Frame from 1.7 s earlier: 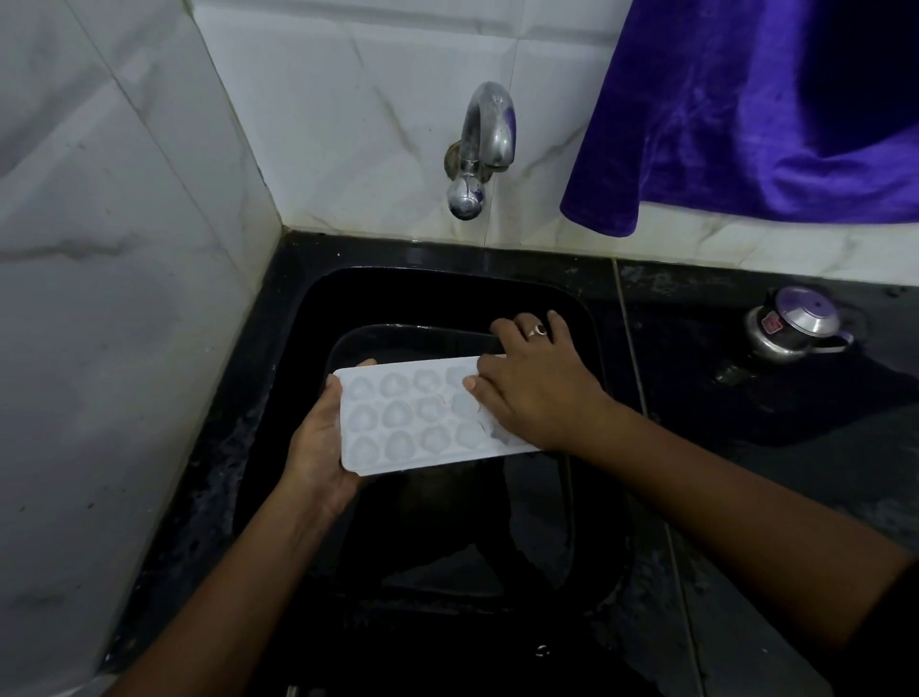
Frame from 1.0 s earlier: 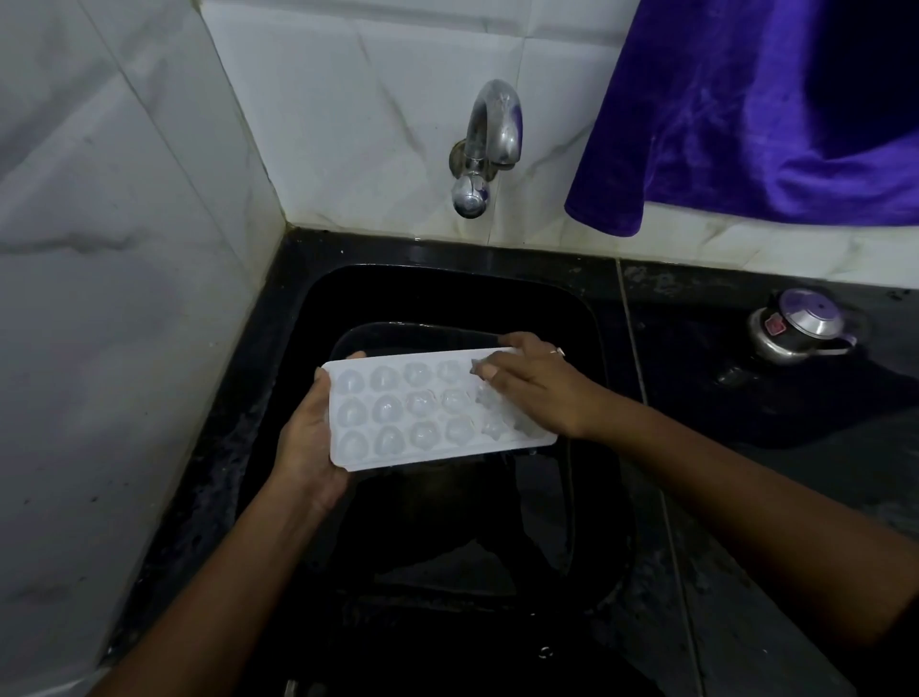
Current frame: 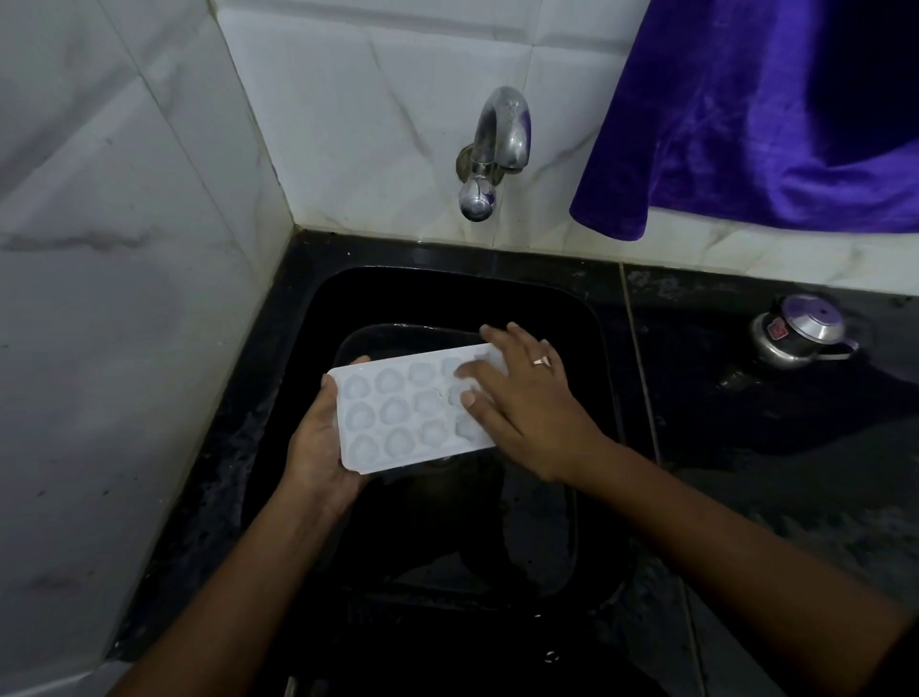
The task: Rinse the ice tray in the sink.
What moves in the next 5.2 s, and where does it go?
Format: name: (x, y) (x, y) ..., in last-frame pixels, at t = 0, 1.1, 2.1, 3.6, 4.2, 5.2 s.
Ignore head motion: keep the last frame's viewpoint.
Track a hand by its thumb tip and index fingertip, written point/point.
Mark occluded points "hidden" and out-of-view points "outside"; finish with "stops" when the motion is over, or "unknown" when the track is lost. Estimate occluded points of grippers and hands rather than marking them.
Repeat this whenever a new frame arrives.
white plastic ice tray: (445, 404) (415, 406) (400, 395) (411, 399) (412, 400) (423, 402)
left hand: (337, 374)/(376, 365) (289, 367)/(335, 362) (291, 355)/(332, 357) (312, 359)/(350, 370) (310, 357)/(348, 369) (320, 359)/(359, 367)
right hand: (472, 392)/(463, 372) (401, 389)/(413, 373) (390, 382)/(401, 363) (402, 387)/(412, 368) (407, 387)/(417, 369) (413, 376)/(427, 368)

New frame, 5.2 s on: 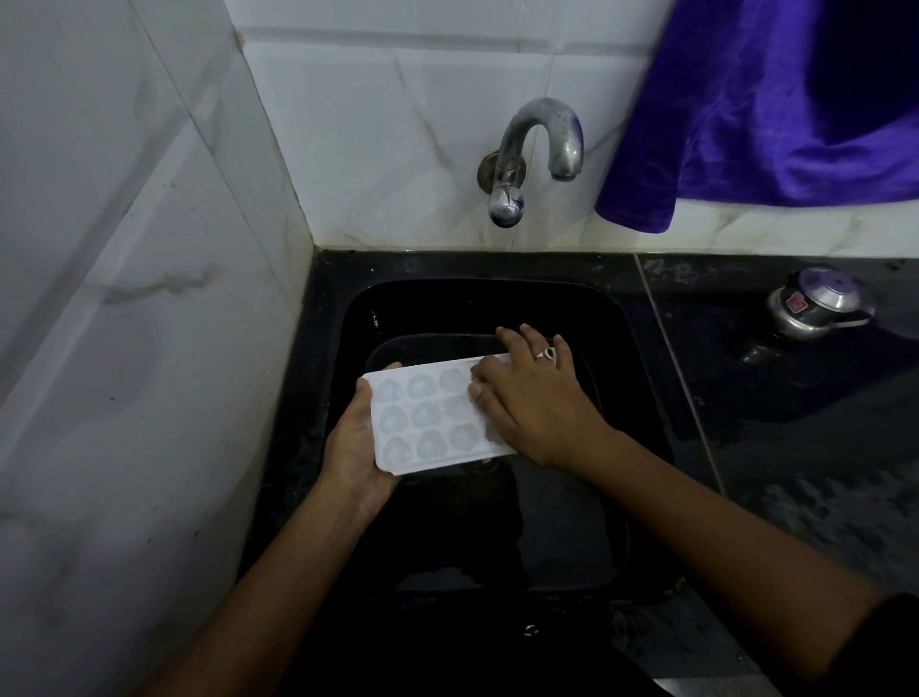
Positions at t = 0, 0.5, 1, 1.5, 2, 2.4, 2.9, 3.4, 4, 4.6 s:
white plastic ice tray: (475, 408) (468, 409) (477, 409) (480, 412) (485, 415) (514, 420) (537, 425) (561, 421) stops
left hand: (373, 378)/(405, 381) (372, 376)/(402, 385) (374, 380)/(402, 387) (380, 379)/(410, 384) (374, 387)/(410, 376) (398, 392)/(437, 379) (430, 397)/(467, 386) (452, 392)/(482, 385) stops
right hand: (476, 384)/(481, 375) (477, 393)/(477, 375) (473, 402)/(480, 381) (484, 395)/(487, 381) (470, 417)/(465, 394) (491, 406)/(486, 393) (522, 422)/(512, 401) (534, 413)/(527, 396) (528, 403)/(524, 391) (534, 401)/(526, 393)

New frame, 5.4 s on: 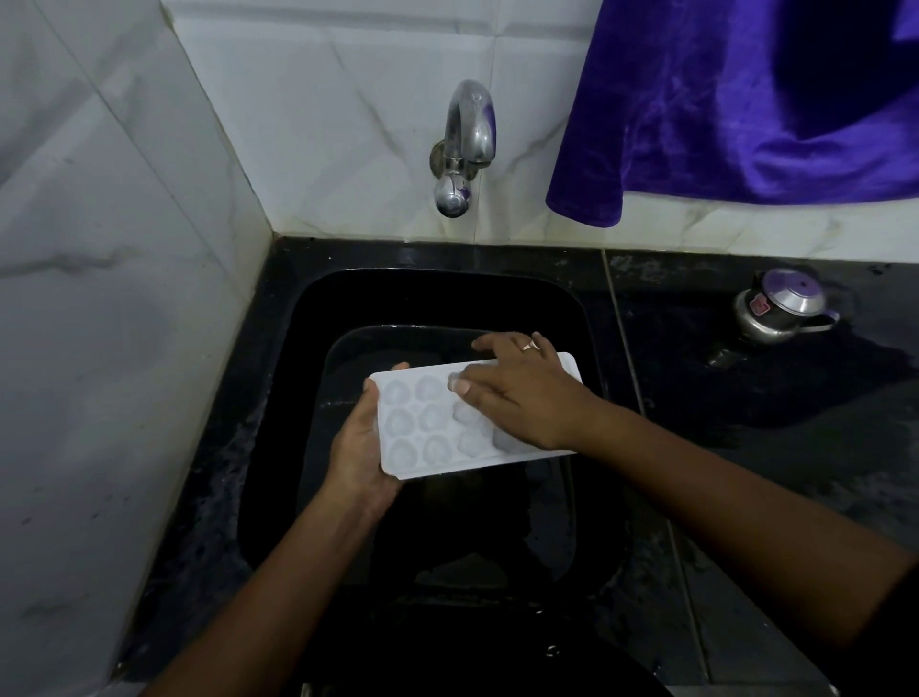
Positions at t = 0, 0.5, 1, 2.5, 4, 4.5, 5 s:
left hand: (379, 379)/(416, 370) (385, 378)/(420, 374) (367, 377)/(405, 366) (375, 374)/(412, 365) (384, 368)/(424, 359) (386, 373)/(425, 363) (391, 379)/(436, 372)
right hand: (466, 385)/(458, 392) (462, 378)/(467, 389) (445, 393)/(444, 379) (455, 395)/(452, 377) (437, 395)/(433, 382) (442, 400)/(439, 389) (432, 404)/(441, 395)

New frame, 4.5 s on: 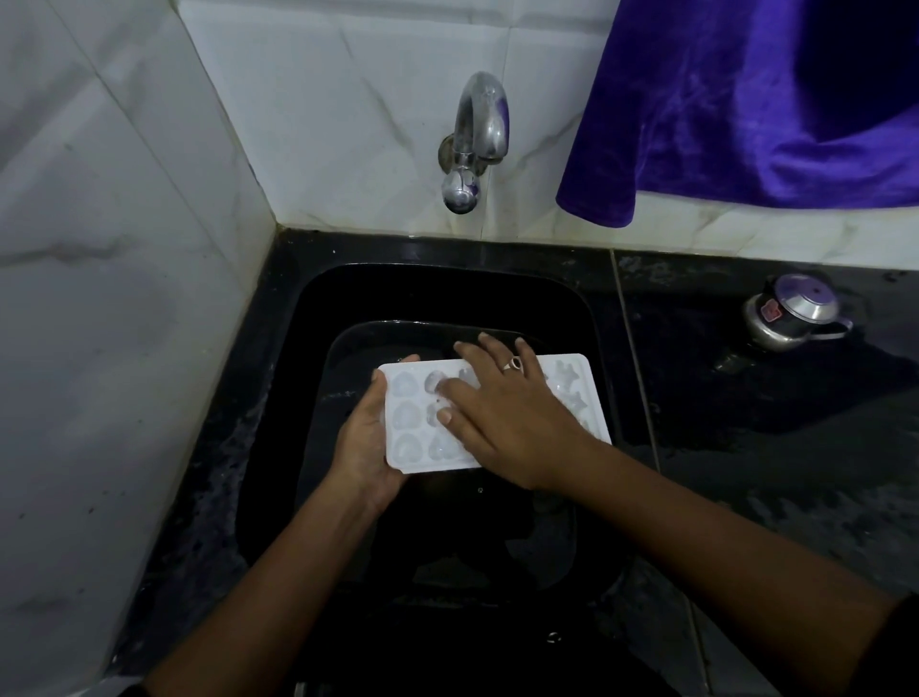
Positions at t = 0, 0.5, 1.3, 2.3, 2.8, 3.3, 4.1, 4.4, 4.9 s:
white plastic ice tray: (494, 411) (504, 412) (504, 409) (505, 418) (506, 415) (503, 414) (517, 421) stops
left hand: (389, 371)/(429, 362) (394, 378)/(440, 372) (394, 373)/(432, 364) (398, 375)/(440, 366) (398, 374)/(439, 367) (395, 373)/(434, 366) (401, 373)/(450, 381) (401, 378)/(447, 386) (400, 380)/(454, 391)
right hand: (446, 401)/(443, 389) (435, 405)/(445, 395) (451, 400)/(448, 390) (445, 400)/(447, 391) (443, 406)/(448, 399) (444, 401)/(446, 392) (425, 403)/(428, 394) stops

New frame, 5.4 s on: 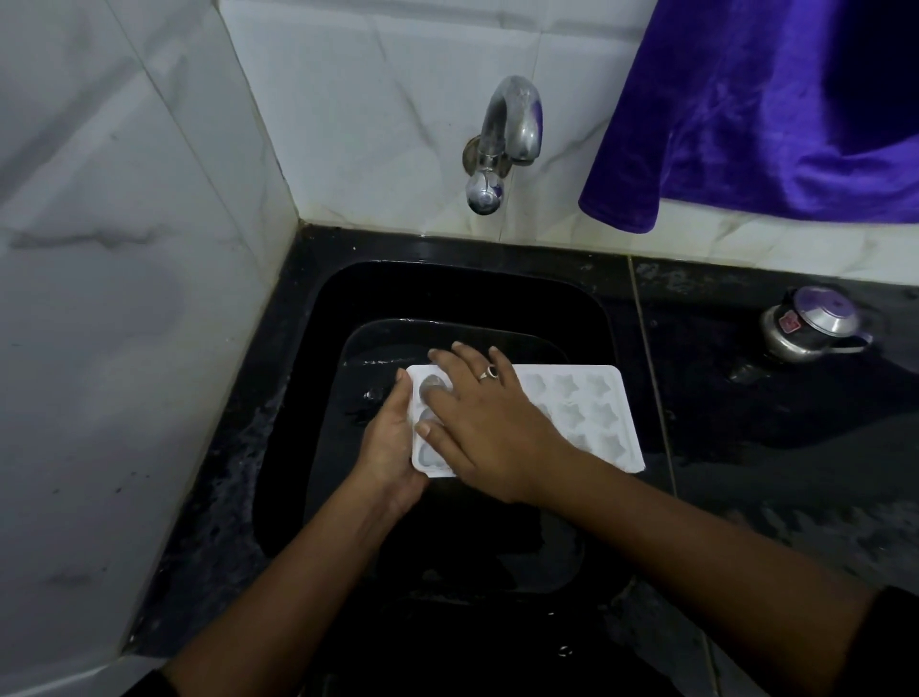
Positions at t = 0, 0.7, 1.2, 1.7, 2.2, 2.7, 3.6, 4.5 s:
white plastic ice tray: (521, 418) (466, 425) (445, 439) (445, 409) (441, 405) (450, 409) stops
left hand: (405, 370)/(455, 382) (338, 378)/(399, 383) (319, 385)/(381, 391) (325, 360)/(383, 366) (329, 356)/(388, 365) (333, 361)/(390, 369) stops
right hand: (428, 409)/(430, 393) (368, 414)/(372, 397) (332, 422)/(351, 411) (336, 388)/(355, 382) (347, 388)/(360, 377) (337, 397)/(356, 385) (358, 395)/(367, 386) (362, 393)/(370, 384)

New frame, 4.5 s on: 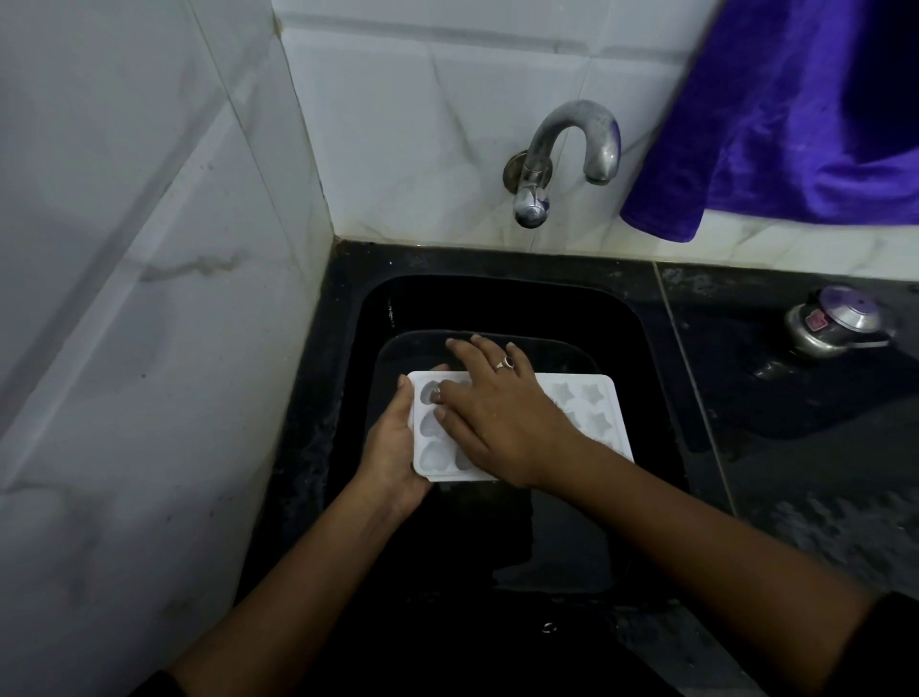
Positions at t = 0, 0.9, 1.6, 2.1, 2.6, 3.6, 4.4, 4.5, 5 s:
white plastic ice tray: (518, 424) (505, 404) (512, 410) (501, 409) (497, 413) (491, 409) (484, 406) (491, 408) (485, 404)
left hand: (405, 375)/(459, 383) (389, 371)/(442, 379) (393, 368)/(447, 382) (387, 371)/(442, 381) (383, 374)/(437, 381) (377, 375)/(423, 371) (368, 372)/(413, 364) (373, 374)/(417, 366) (369, 368)/(413, 359)
right hand: (442, 406)/(438, 398) (418, 434)/(422, 422) (426, 426)/(432, 424) (424, 432)/(425, 423) (421, 437)/(418, 426) (427, 442)/(411, 416) (443, 431)/(437, 413) (440, 426)/(442, 417) (445, 430)/(441, 409)

